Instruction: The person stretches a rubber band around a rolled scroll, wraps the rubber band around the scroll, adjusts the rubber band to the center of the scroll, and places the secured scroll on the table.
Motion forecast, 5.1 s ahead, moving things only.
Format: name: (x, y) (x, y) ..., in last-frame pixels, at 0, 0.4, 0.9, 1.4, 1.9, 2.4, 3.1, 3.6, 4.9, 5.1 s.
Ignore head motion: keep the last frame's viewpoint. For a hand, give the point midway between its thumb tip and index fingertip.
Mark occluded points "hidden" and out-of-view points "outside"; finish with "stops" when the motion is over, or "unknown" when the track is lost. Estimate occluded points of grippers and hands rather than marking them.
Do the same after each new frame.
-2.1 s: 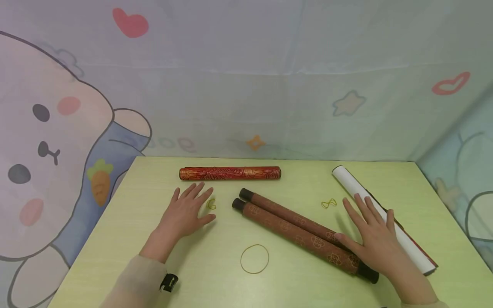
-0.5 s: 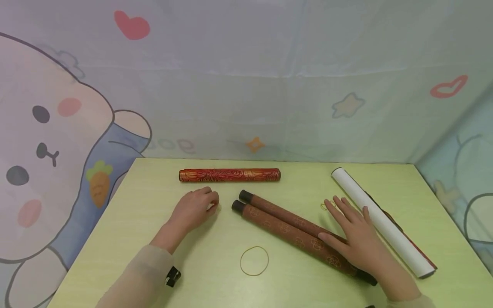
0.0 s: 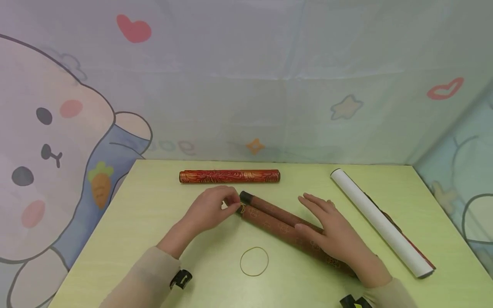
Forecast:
small yellow rubber band: (242, 208) (258, 207) (266, 207) (265, 211) (267, 211) (268, 208) (274, 199) (278, 205) (291, 197) hidden
left hand: (238, 204) (252, 201) (261, 202) (260, 202) (260, 204) (260, 206) (267, 213) (270, 217) (276, 220) unknown
right hand: (293, 208) (269, 207) (262, 209) (266, 207) (271, 205) (274, 202) (277, 192) (280, 187) (276, 192) unknown

